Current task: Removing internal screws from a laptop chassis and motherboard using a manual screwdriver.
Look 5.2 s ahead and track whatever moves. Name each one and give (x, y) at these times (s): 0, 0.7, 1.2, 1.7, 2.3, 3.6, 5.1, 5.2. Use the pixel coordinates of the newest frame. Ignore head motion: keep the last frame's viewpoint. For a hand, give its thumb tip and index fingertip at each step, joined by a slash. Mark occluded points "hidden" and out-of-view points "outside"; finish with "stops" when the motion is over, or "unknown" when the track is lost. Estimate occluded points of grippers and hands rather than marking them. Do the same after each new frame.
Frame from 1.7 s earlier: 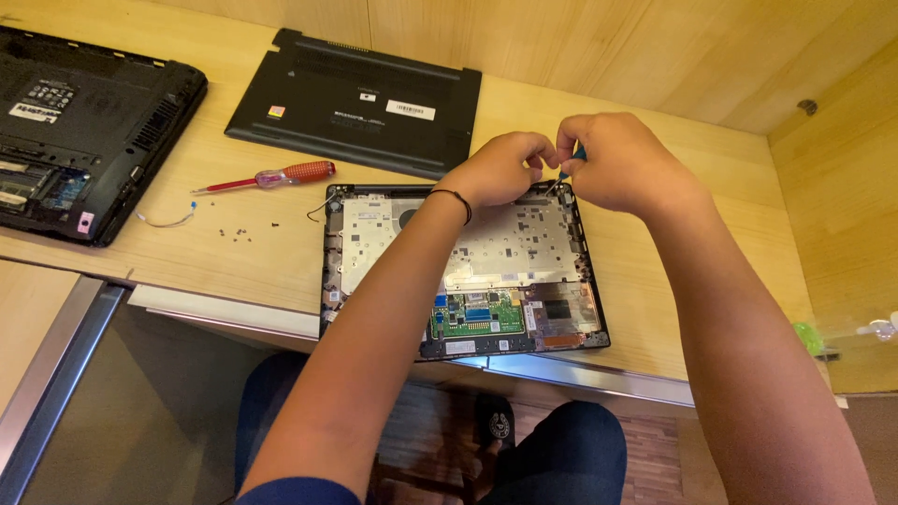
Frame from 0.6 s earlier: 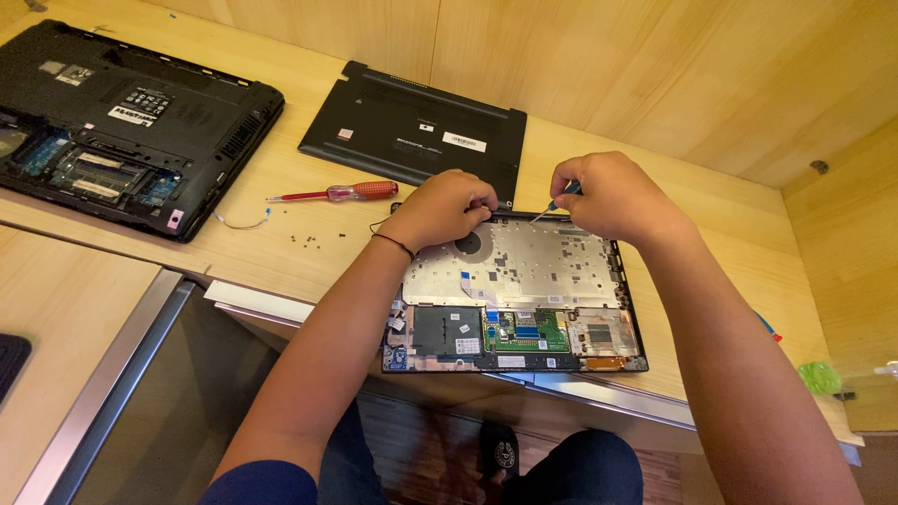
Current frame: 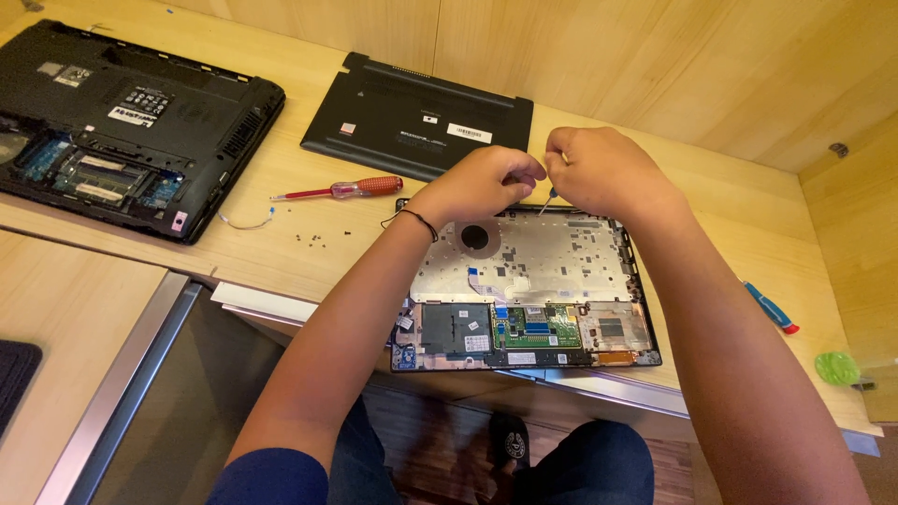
blue precision screwdriver with red cap: (553, 192) hidden hidden hidden (574, 190) (587, 205) (545, 198) (541, 198)
left hand: (527, 196)/(541, 187) (564, 206)/(569, 184) (548, 200)/(558, 190) (561, 201)/(556, 184) (544, 209)/(548, 196) (530, 219)/(538, 212) (260, 241)/(269, 224) (260, 242)/(269, 224)
right hand: (552, 173)/(559, 174) (547, 169)/(553, 145) (537, 163)/(539, 144) (547, 160)/(548, 145) (587, 161)/(577, 139) (610, 182)/(598, 180) (557, 178)/(547, 175) (552, 179)/(542, 177)

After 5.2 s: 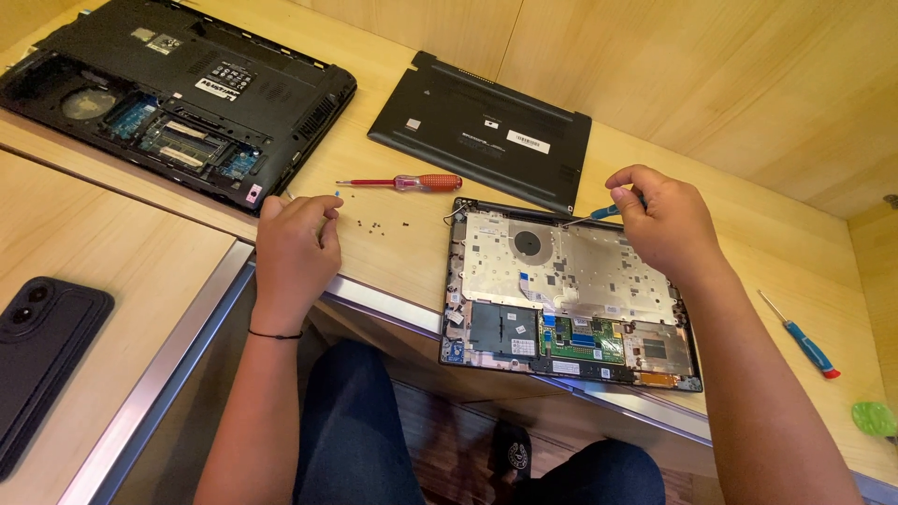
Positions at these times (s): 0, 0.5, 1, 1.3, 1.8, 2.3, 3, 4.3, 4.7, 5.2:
blue precision screwdriver with red cap: (606, 212) (594, 204) (607, 183) (615, 190) hidden hidden (618, 189) (614, 212) (631, 202) (643, 215)
left hand: (329, 222)/(341, 206) (431, 209)/(448, 201) (589, 202)/(604, 199) (609, 220)/(608, 200) (594, 210)/(597, 205) (593, 213)/(593, 200) (588, 188)/(587, 169) (565, 204)/(573, 204) (567, 213)/(569, 212) (578, 217)/(581, 214)
right hand: (621, 194)/(610, 191) (602, 179)/(593, 180) (591, 188)/(598, 154) (596, 189)/(599, 156) (590, 183)/(590, 152) (591, 183)/(589, 151) (629, 187)/(620, 150) (626, 212)/(615, 182) (647, 201)/(642, 170) (659, 214)/(660, 191)

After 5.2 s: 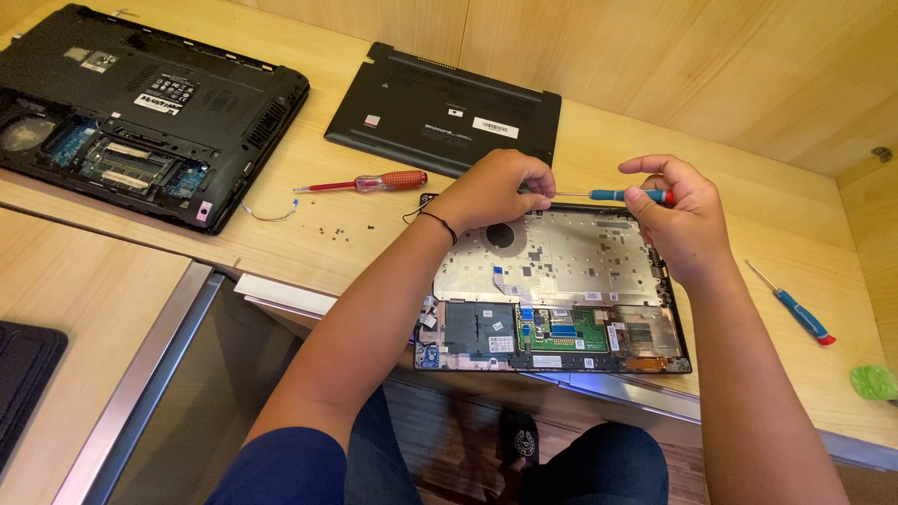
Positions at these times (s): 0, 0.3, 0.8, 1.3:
blue precision screwdriver with red cap: (612, 195) (704, 202) (715, 244) (708, 250)
left hand: (545, 204)/(548, 200) (539, 188)/(544, 198) (513, 175)/(524, 173) (286, 249)/(290, 235)
right hand: (628, 193)/(627, 169) (721, 209)/(719, 199) (733, 251)/(730, 242) (739, 245)/(726, 248)

